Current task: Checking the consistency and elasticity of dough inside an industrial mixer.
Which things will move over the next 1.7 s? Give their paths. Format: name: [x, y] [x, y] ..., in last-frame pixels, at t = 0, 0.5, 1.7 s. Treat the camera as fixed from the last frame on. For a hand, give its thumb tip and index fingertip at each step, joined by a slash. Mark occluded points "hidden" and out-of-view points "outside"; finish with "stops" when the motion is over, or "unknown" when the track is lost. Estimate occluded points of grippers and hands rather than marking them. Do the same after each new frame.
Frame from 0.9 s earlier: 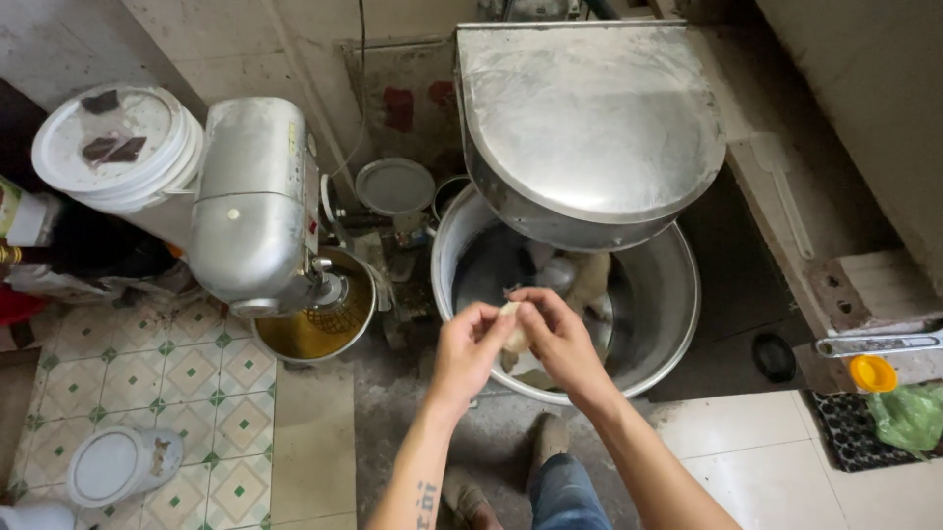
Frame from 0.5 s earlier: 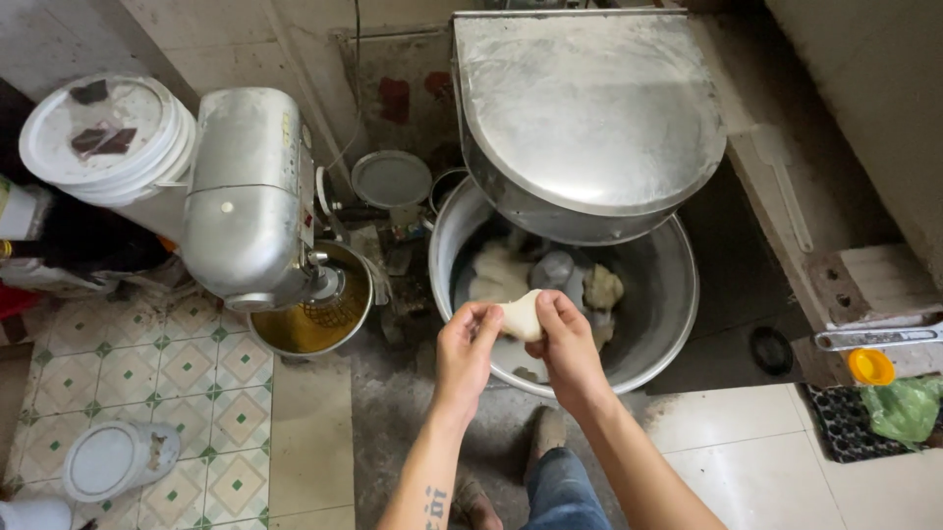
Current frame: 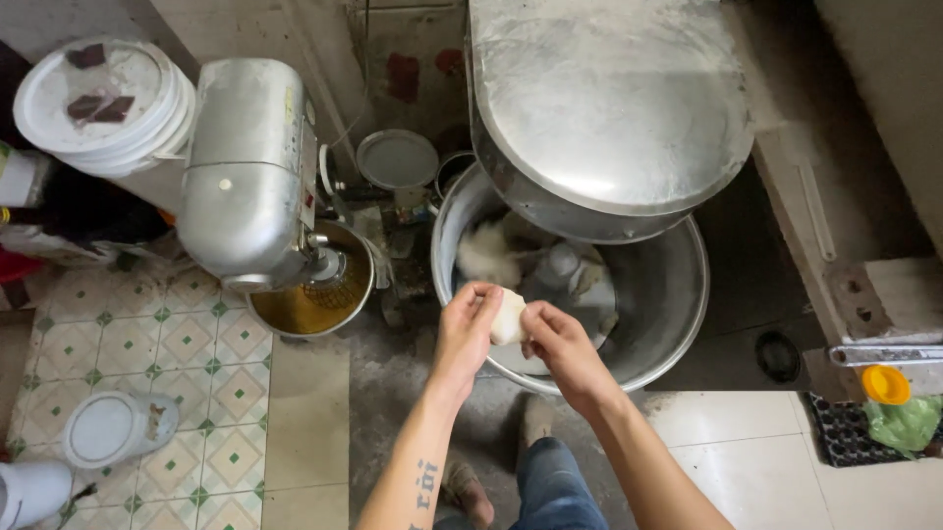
small piece of pale dough: [507, 317] [521, 365] [460, 325]
left hand: [498, 293]/[506, 297] [506, 335]/[513, 341] [444, 310]/[460, 314]
right hand: [537, 305]/[519, 317] [531, 328]/[520, 336] [553, 336]/[548, 338]

